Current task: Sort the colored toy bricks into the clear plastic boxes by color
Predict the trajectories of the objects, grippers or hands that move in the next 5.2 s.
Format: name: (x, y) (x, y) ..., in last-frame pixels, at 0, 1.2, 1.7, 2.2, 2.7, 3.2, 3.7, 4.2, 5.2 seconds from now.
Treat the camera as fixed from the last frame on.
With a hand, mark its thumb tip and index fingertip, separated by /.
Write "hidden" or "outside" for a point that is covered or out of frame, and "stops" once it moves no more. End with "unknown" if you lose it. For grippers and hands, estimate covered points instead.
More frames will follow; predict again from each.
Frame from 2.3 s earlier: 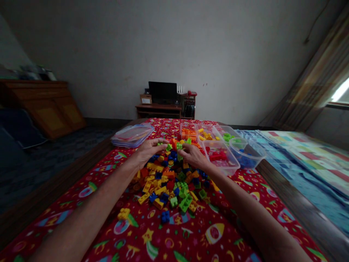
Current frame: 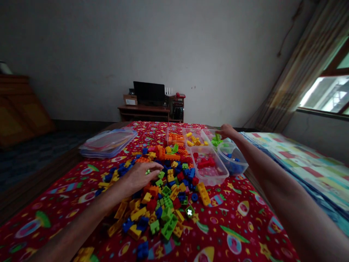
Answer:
orange brick: hidden hidden hidden hidden (151, 160) (150, 163) (156, 159) (175, 133) hidden
left hand: (162, 172)/(165, 171) (148, 165)/(152, 159) (153, 161)/(152, 149) (149, 152)/(151, 147) (152, 156)/(154, 150) (153, 160)/(153, 152) (150, 152)/(150, 147) (139, 150)/(142, 146) (151, 165)/(155, 160)

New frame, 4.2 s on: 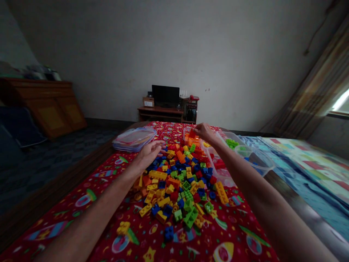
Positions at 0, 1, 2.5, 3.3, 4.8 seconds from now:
blue brick: hidden hidden (178, 159) (257, 154) hidden
left hand: (164, 146)/(165, 143) (174, 160)/(175, 156) (178, 161)/(177, 150) (164, 159)/(165, 156) (170, 160)/(170, 156)
right hand: (194, 130)/(195, 135) (190, 169)/(184, 167) (180, 166)/(173, 156) (254, 148)/(253, 146) (190, 170)/(187, 163)

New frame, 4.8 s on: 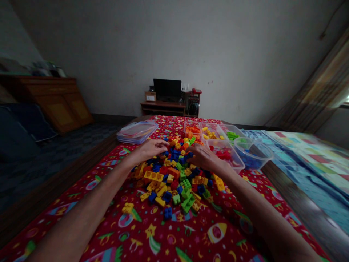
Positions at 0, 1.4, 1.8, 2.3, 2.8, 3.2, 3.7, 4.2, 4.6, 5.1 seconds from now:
blue brick: hidden hidden hidden (184, 152) (197, 141) (252, 140) hidden hidden hidden hidden
left hand: (169, 151)/(170, 147) (179, 154)/(182, 148) (178, 152)/(178, 142) (186, 155)/(183, 143) (182, 149)/(183, 145) (172, 155)/(177, 150) (171, 156)/(177, 152) (172, 155)/(173, 151) (178, 155)/(178, 153) (184, 156)/(182, 157)
right hand: (189, 160)/(186, 153) (224, 137)/(221, 134) (192, 163)/(192, 160) (184, 158)/(179, 152) (200, 145)/(195, 141) (251, 141)/(249, 139) (217, 140)/(213, 140) (195, 177)/(190, 168) (193, 160)/(189, 156) (187, 159)/(183, 156)

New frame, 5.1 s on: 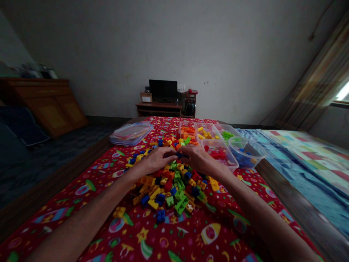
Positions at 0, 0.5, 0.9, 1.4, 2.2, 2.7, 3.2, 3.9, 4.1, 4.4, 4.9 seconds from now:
blue brick: (179, 154) (184, 158) (177, 165) (183, 160) (195, 141) (242, 143) hidden hidden hidden hidden hidden
long green brick: hidden hidden hidden hidden (187, 140) (187, 140) (187, 142) (202, 135) (225, 125) hidden hidden
left hand: (178, 157)/(176, 158) (172, 155)/(174, 157) (178, 242)/(194, 226) (181, 194)/(184, 191) (174, 151)/(175, 152) (166, 152)/(168, 152) (166, 149)/(166, 148) (164, 163)/(168, 157) (163, 163)/(167, 160) (165, 153)/(168, 151) (167, 150)/(168, 144)
right hand: (180, 160)/(177, 157) (183, 160)/(182, 161) (180, 169)/(173, 165) (185, 164)/(178, 162) (199, 144)/(196, 146) (244, 140)/(241, 140) (190, 151)/(189, 156) (203, 138)/(204, 139) (224, 125)/(228, 126) (213, 127)/(214, 127) (165, 160)/(165, 154)

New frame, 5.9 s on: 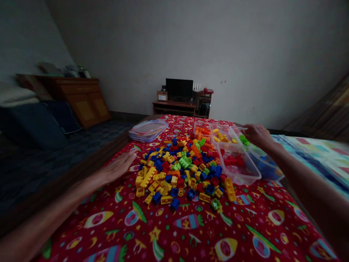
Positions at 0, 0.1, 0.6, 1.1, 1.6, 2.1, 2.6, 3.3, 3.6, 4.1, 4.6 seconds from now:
yellow brick: hidden hidden hidden hidden hidden hidden hidden hidden (196, 140) (214, 129) hidden
long yellow brick: (148, 177) (148, 177) (172, 154) hidden hidden hidden hidden hidden hidden hidden hidden
left hand: (133, 160)/(137, 153) (127, 170)/(130, 160) (170, 160)/(168, 150) (195, 152)/(195, 146) (188, 139)/(187, 144) (186, 136)/(188, 137) (192, 151)/(192, 152) (192, 147)/(191, 145) (193, 148)/(191, 140) (177, 141)/(177, 141) (182, 151)/(184, 149)
right hand: (241, 132)/(240, 129) (239, 134)/(237, 130) (211, 152)/(211, 158) (204, 152)/(199, 149) (193, 153)/(184, 145) (190, 153)/(186, 147) (201, 151)/(195, 146) (222, 131)/(219, 128) (201, 146)/(195, 141) (218, 134)/(216, 133) (212, 135)/(208, 134)

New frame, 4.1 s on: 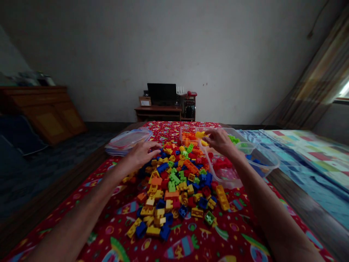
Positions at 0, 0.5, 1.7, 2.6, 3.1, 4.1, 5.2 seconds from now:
yellow brick: hidden hidden hidden (173, 155) (208, 135) hidden hidden
left hand: (162, 152)/(163, 151) (169, 162)/(171, 159) (160, 170)/(167, 166) (175, 155)/(175, 151) (169, 152)/(171, 150) (180, 146)/(177, 149) (173, 158)/(177, 156)
right hand: (205, 139)/(203, 137) (198, 141)/(194, 140) (183, 165)/(181, 166) (178, 162)/(176, 160) (208, 137)/(207, 130) (198, 144)/(195, 140) (181, 160)/(176, 156)

